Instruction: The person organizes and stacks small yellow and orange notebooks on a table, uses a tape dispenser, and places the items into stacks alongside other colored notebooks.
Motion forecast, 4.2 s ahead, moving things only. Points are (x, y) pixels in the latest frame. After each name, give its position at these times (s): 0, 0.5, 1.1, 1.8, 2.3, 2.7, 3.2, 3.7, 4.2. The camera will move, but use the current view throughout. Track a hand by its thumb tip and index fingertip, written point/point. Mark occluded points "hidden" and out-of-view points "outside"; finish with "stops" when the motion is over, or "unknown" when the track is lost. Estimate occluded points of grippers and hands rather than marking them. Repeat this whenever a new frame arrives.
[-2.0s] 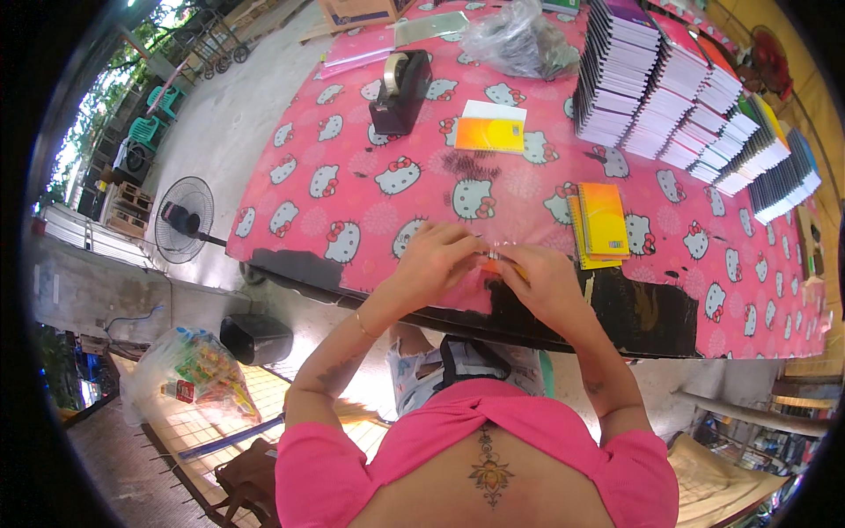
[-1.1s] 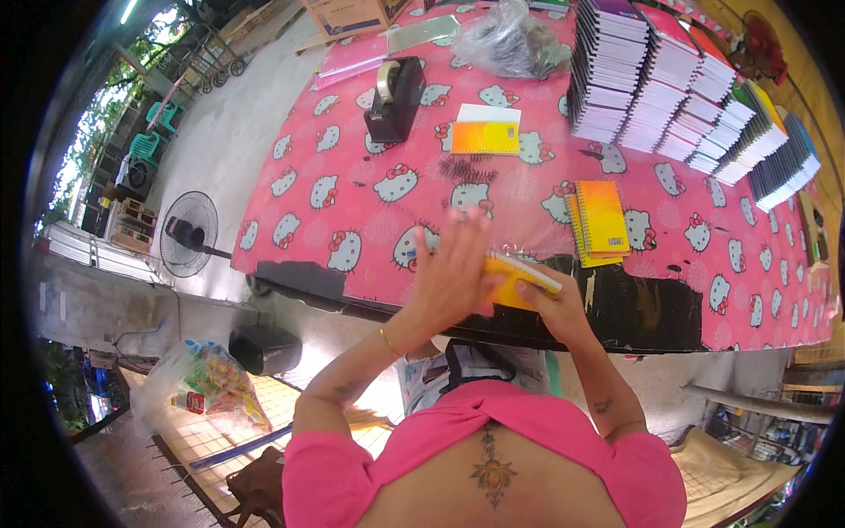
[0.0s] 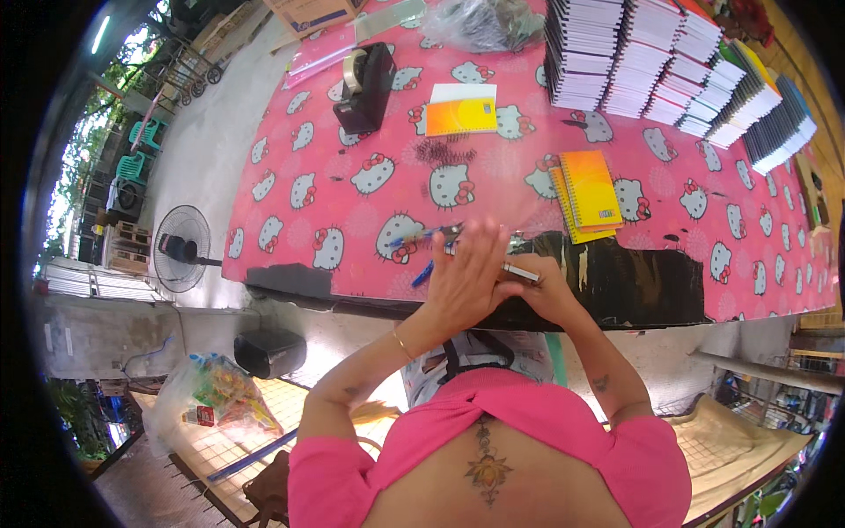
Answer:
yellow-orange spiral notebook: (510, 272) (511, 275) (519, 279) (527, 253) (528, 246) (531, 246) (531, 246) (531, 246) (596, 190)
blue-handled pliers: (422, 251) (422, 251) (422, 251) (422, 251) (469, 259) (474, 258) (473, 260) (480, 237) (423, 246)
left hand: (512, 306)/(489, 250) (524, 318)/(513, 260) (514, 282)/(513, 269) (493, 258)/(487, 224) (464, 240)/(477, 247) (474, 234)/(484, 252) (472, 235)/(480, 250) (478, 250)/(472, 238) (484, 205)/(487, 193)
right hand: (503, 283)/(492, 263) (506, 287)/(494, 260) (536, 278)/(530, 258) (548, 274)/(539, 250) (542, 292)/(532, 267) (542, 294)/(532, 268) (542, 294)/(532, 268) (542, 294)/(532, 268) (604, 237)/(594, 207)

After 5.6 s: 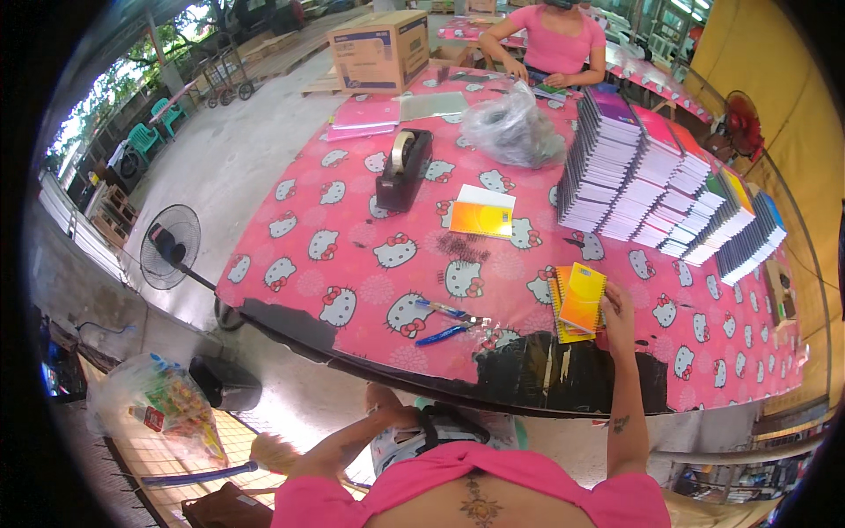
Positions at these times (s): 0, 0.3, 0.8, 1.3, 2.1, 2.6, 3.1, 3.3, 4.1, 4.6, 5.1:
yellow-orange spiral notebook: (482, 216) (482, 216) (482, 216) (469, 208) (414, 225) (376, 298) (382, 287) (375, 294) (367, 286) (391, 280) (335, 237)
left hand: (421, 419)/(421, 416) (416, 410)/(416, 407) (418, 416)/(417, 412) (384, 398)/(383, 392) (341, 340)/(368, 339) (347, 300)/(349, 283) (347, 283)/(347, 277) (351, 294)/(342, 278) (341, 310)/(330, 289) (321, 363)/(317, 332) (269, 318)/(271, 303)
right hand: (604, 299)/(606, 284) (604, 300)/(607, 287) (605, 292)/(613, 278) (486, 214)/(496, 175) (448, 245)/(444, 228) (402, 303)/(413, 244) (379, 285)/(387, 250) (383, 293)/(391, 261) (377, 291)/(380, 283) (398, 285)/(409, 275) (342, 239)/(351, 231)

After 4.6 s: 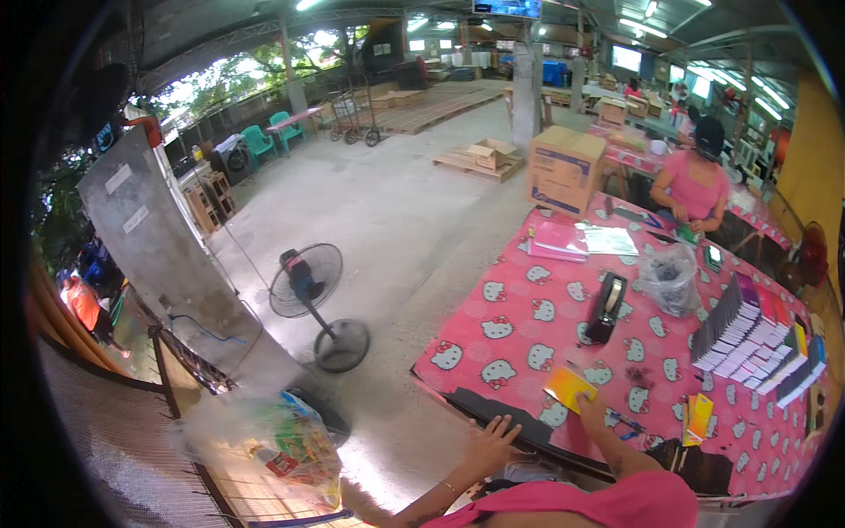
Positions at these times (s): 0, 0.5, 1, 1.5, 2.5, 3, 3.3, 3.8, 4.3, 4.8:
yellow-orange spiral notebook: (570, 389) (529, 345) (515, 313) (537, 319) (539, 346) (536, 351) (536, 323) (430, 347) (383, 364) (322, 416)
left hand: (510, 449)/(515, 424) (479, 409)/(479, 395) (360, 404)/(358, 405) (390, 296)/(388, 297) (601, 234)/(604, 227) (615, 241)/(615, 238) (641, 227)/(645, 223) (464, 227)/(460, 234) (403, 195)/(389, 194) (317, 348)/(316, 360)
right hand: (578, 395)/(584, 387) (538, 350)/(544, 344) (519, 318)/(530, 315) (539, 325)/(551, 329) (535, 345)/(541, 352) (528, 344)/(536, 357) (528, 321)/(534, 334) (428, 338)/(420, 350) (377, 346)/(373, 353) (315, 399)/(313, 409)

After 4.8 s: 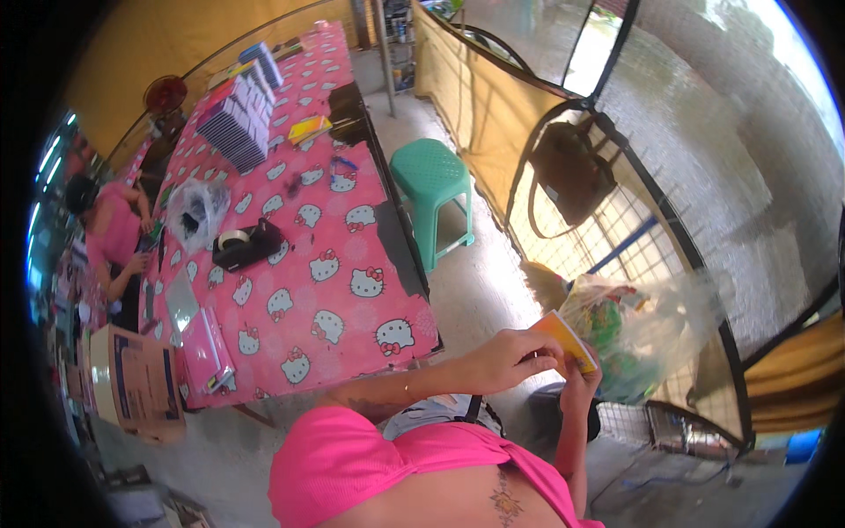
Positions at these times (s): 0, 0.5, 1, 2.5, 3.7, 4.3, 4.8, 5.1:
yellow-orange spiral notebook: (565, 343) (518, 240) (388, 192) (342, 156) (348, 148) (361, 134) (361, 136) (355, 142)
left hand: (552, 366)/(558, 355) (490, 249)/(494, 234) (354, 218)/(349, 214) (330, 178)/(320, 174) (360, 154)/(345, 159) (363, 133)/(356, 139) (367, 136)/(358, 137) (362, 140)/(341, 145)
right hand: (568, 355)/(573, 344) (529, 246)/(530, 235) (399, 184)/(393, 182) (349, 151)/(339, 155) (346, 141)/(338, 147) (361, 136)/(355, 142) stops

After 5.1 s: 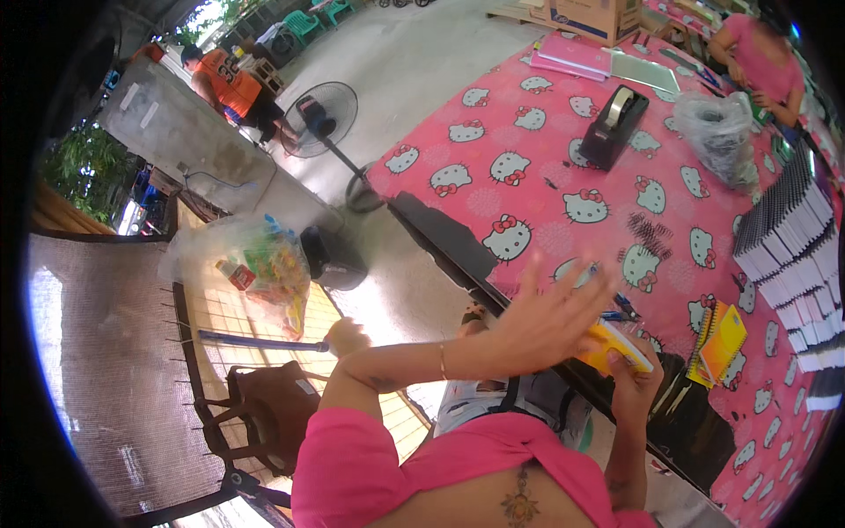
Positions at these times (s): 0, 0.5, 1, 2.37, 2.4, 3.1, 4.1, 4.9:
yellow-orange spiral notebook: (613, 350) (603, 351) (591, 332) (617, 351) (618, 351) (624, 380) (648, 354) (648, 354)
blue-handled pliers: (621, 309) (621, 309) (621, 309) (621, 309) (621, 309) (621, 309) (605, 339) (605, 336)
left hand: (591, 348)/(607, 298) (591, 374)/(605, 308) (595, 405)/(619, 336) (621, 357)/(635, 344) (620, 356)/(634, 343) (622, 387)/(637, 374) (616, 319)/(609, 339) (623, 319)/(611, 338)
right hand: (607, 357)/(611, 342) (599, 352)/(607, 332) (604, 352)/(608, 335) (604, 354)/(603, 333) (611, 355)/(610, 334) (638, 381)/(645, 379) (629, 397)/(637, 372) (628, 397)/(637, 372)

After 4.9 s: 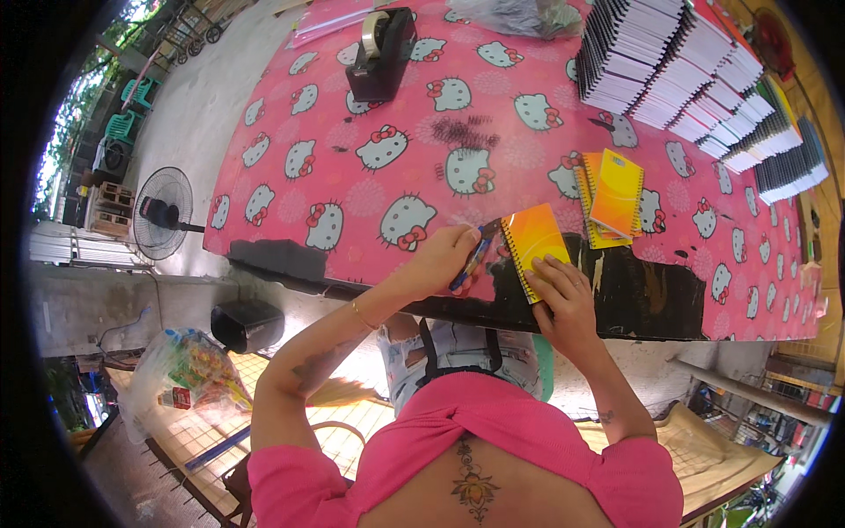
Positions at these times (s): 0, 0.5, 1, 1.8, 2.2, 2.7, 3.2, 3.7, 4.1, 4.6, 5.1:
yellow-orange spiral notebook: (536, 248) (535, 247) (538, 243) (617, 193) stops
blue-handled pliers: (473, 259) (467, 260) (464, 235) (394, 235) (398, 236) (390, 224) (316, 209) (332, 220) (338, 212) (448, 104) (449, 131)
bunch of black wire coil offcuts: (465, 133) (465, 133) (465, 133) (439, 135) (397, 139) (454, 55) outside outside hidden hidden hidden
left hand: (478, 233)/(480, 256) (472, 238)/(475, 248) (457, 247)/(453, 230) (409, 239)/(393, 217) (413, 238)/(392, 219) (397, 228)/(384, 211) (316, 214)/(325, 209) (341, 229)/(334, 213) (345, 220)/(340, 202) (444, 120)/(444, 99) (449, 149)/(451, 115)
right hand: (540, 301)/(531, 275) (541, 300)/(532, 275) (565, 288)/(557, 260) (422, 181)/(438, 112) (387, 163)/(381, 122) (386, 133)/(390, 125) outside outside outside (450, 227)/(439, 235) (465, 395)/(458, 392)

